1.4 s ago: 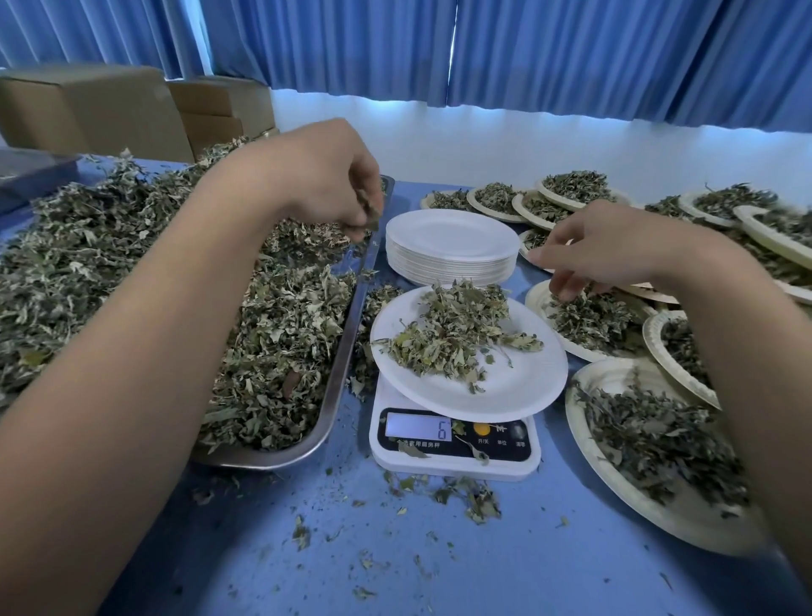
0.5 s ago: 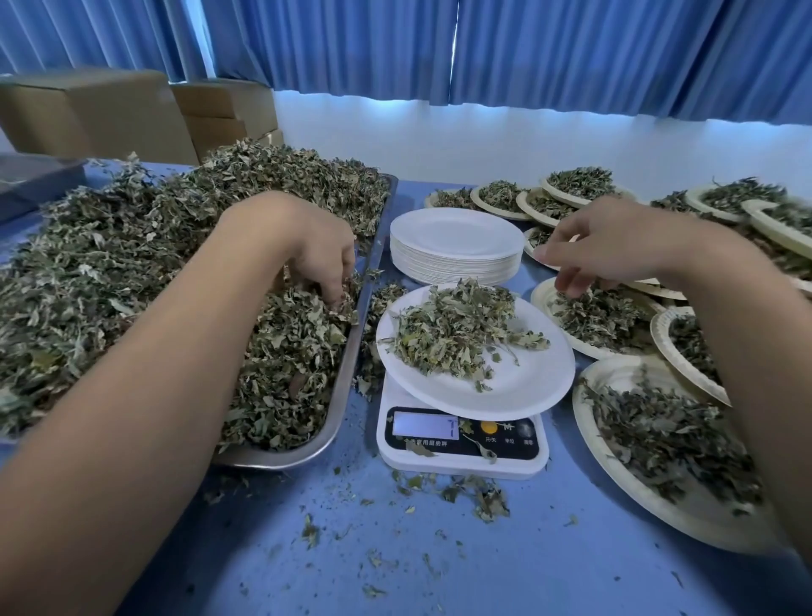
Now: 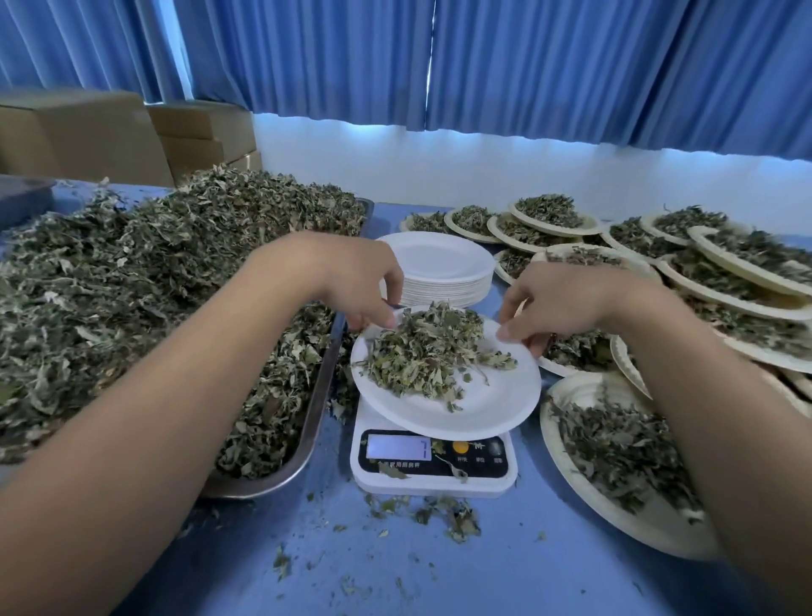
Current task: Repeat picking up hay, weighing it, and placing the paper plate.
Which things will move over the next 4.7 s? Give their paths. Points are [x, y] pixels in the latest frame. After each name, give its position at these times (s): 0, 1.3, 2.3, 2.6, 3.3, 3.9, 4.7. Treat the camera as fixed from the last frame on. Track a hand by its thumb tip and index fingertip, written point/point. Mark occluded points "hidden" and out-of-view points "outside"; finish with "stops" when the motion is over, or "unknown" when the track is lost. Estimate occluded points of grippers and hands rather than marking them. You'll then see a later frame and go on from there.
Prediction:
white paper plate: [445, 372] [612, 213] [611, 225] stops
white paper plate: [434, 257] [434, 257] [434, 257] [445, 237] [431, 246] [438, 247] [445, 376]
left hand: [396, 320]/[394, 305] [558, 213]/[558, 209] [452, 233]/[448, 245] [431, 263]/[421, 278] [420, 278]/[428, 279] [430, 252]/[413, 262] [437, 367]/[418, 358]
right hand: [497, 334]/[504, 335] [674, 198]/[668, 206] [476, 243]/[458, 248] [442, 271]/[440, 283] [445, 278]/[445, 285] [463, 256]/[464, 258] [495, 317]/[491, 332]

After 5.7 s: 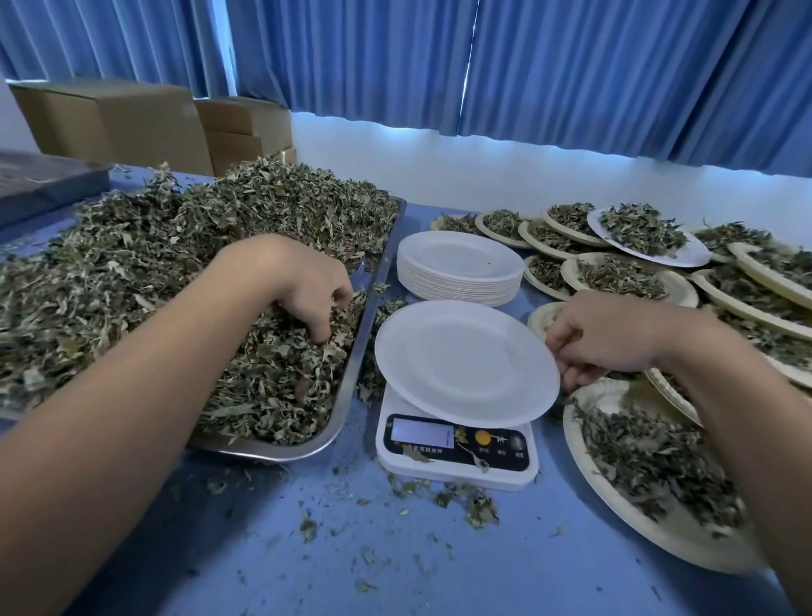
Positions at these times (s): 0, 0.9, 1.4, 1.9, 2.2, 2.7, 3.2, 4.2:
large handful of dried hay: [330, 320] [389, 261] [477, 334] [479, 278] [466, 246] [450, 248] [461, 311] [467, 340]
left hand: [323, 335]/[342, 304] [387, 265]/[405, 237] [491, 328]/[494, 295] [475, 285]/[479, 272] [449, 264]/[454, 255] [432, 263]/[437, 258] [442, 307]/[463, 263] [345, 346]/[345, 330]

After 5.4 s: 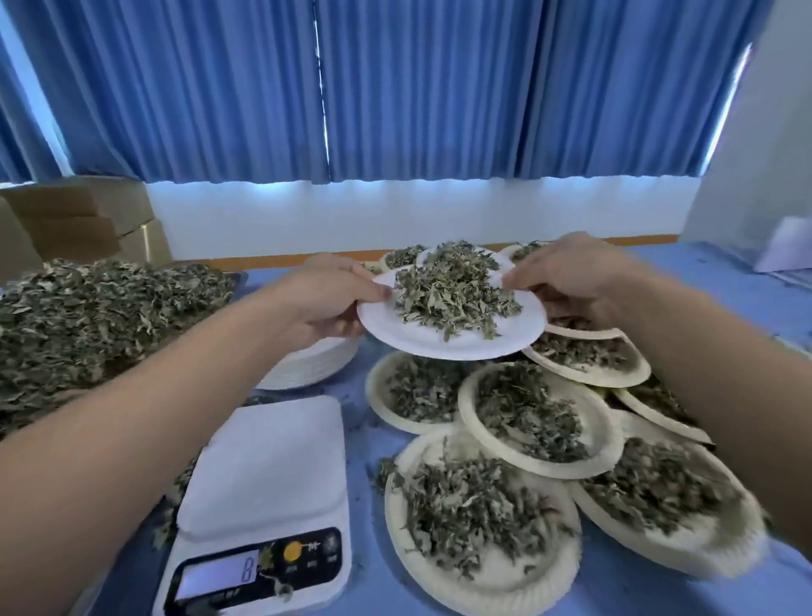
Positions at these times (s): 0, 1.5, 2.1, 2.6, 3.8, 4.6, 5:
white paper plate: [452, 311] outside outside hidden hidden hidden hidden
white paper plate: [308, 356] [308, 356] [308, 356] [308, 356] [295, 332] [304, 425] [296, 448]
left hand: [390, 298]/[379, 289] [772, 310]/[773, 311] [522, 249]/[529, 251] [266, 325]/[278, 325] [262, 359]/[275, 357] [207, 499]/[232, 477] [206, 467]/[219, 464]
right hand: [501, 286]/[508, 285] outside [550, 235]/[544, 238] [295, 322]/[291, 329] [276, 355]/[289, 363] [347, 365]/[349, 384] [396, 417]/[392, 446]

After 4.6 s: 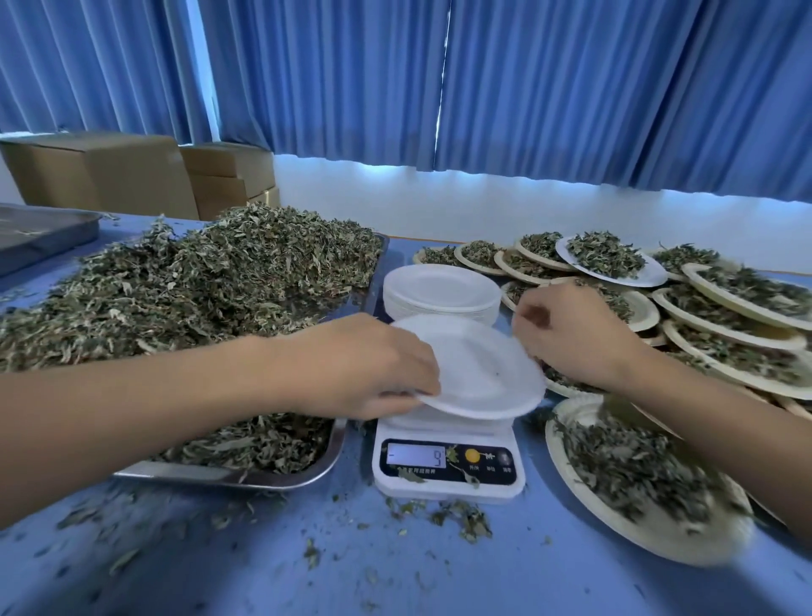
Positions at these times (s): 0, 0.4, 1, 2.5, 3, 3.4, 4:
white paper plate: [464, 366] [459, 382] [451, 385] stops
small handful of dried hay: hidden hidden hidden [333, 292] [360, 272] [434, 354] [434, 356]
left hand: [421, 393]/[435, 383] [435, 364]/[421, 372] [340, 372]/[341, 366] [328, 311]/[341, 280] [364, 280]/[370, 263] [432, 337]/[428, 318] [336, 374]/[322, 353]
right hand: [521, 319]/[521, 335] [552, 376]/[554, 398] [548, 394]/[530, 401] stops

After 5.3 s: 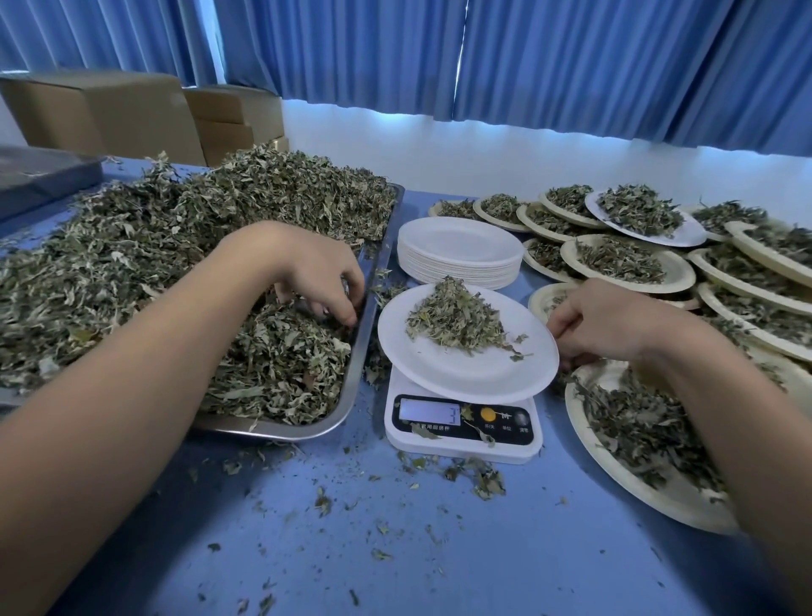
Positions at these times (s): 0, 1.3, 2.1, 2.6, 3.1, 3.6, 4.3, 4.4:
pinch of dried hay: hidden [342, 297] [445, 298] hidden hidden hidden hidden hidden
pinch of dried hay: hidden hidden hidden hidden hidden [331, 315] [410, 247] [447, 289]
left hand: [350, 322]/[349, 309] [332, 302]/[347, 297] [447, 253]/[451, 255] [348, 310]/[348, 310] [364, 270]/[362, 288] [328, 325]/[322, 317] [419, 263]/[415, 254] [451, 253]/[447, 255]

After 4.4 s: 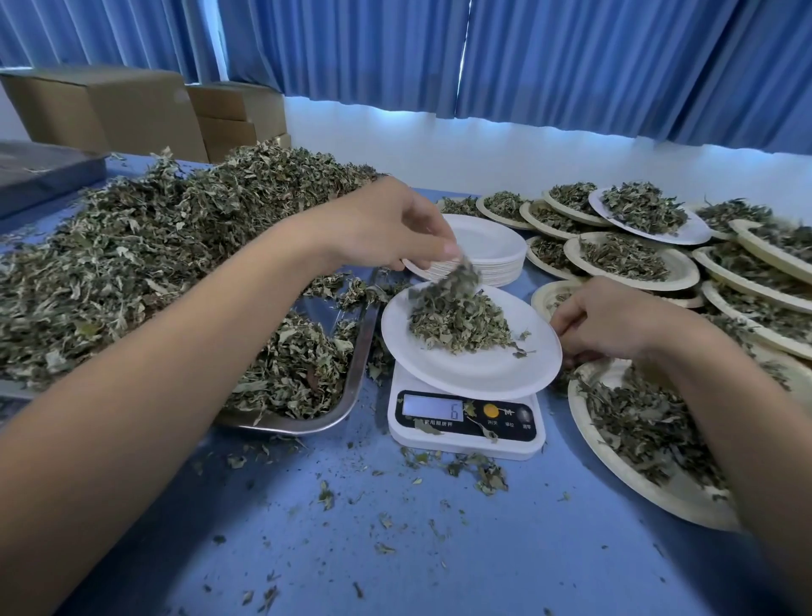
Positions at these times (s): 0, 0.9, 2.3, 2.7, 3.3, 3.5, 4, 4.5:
white paper plate: [471, 339] [471, 339] [471, 339] [471, 341] [606, 248] [669, 216] [660, 202] [662, 216]
left hand: [455, 249]/[451, 251] [349, 305]/[342, 312] [351, 304]/[361, 295] [410, 303]/[382, 303] [539, 217]/[523, 218] [606, 193]/[597, 190] [614, 180]/[600, 182] [616, 196]/[606, 196]
right hand: [573, 350]/[555, 357] [572, 351]/[554, 356] [570, 349]/[552, 356] [536, 320]/[553, 339] [670, 237]/[676, 246] [741, 197]/[750, 210] [712, 190]/[734, 194] [711, 200]/[721, 198]

